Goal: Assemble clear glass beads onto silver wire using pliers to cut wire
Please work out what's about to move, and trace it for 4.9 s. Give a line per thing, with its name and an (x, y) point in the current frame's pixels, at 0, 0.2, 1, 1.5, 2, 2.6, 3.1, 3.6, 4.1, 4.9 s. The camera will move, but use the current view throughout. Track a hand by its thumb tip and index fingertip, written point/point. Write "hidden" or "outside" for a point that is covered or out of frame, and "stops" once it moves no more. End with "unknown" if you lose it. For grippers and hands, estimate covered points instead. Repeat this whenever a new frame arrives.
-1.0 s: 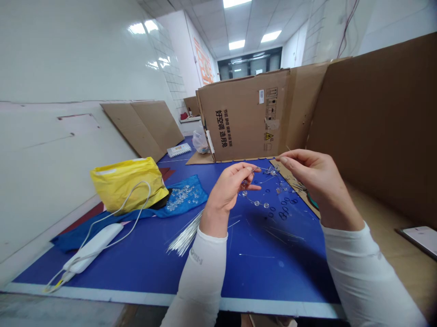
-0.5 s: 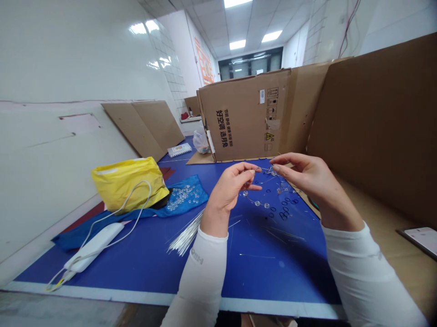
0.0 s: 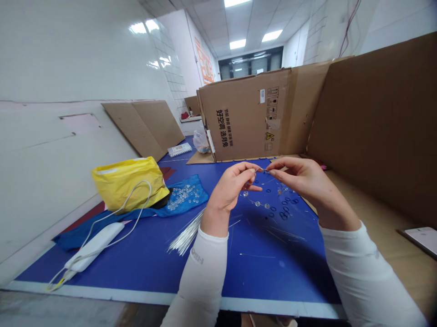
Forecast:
left hand: (258, 172)/(262, 169) (257, 171)/(262, 169) (254, 170)/(258, 168) (257, 170)/(263, 168) (260, 173)/(261, 167) (259, 170)/(260, 165) (258, 168)/(259, 168) (258, 168)/(257, 163) (256, 166)/(254, 170) (260, 169)/(263, 161)
right hand: (268, 172)/(266, 173) (268, 172)/(266, 175) (263, 178)/(259, 171) (265, 179)/(265, 175) (271, 182)/(266, 176) (271, 168)/(264, 167) (268, 170)/(264, 160) (269, 168)/(264, 162) (265, 177)/(263, 175) (277, 159)/(270, 177)

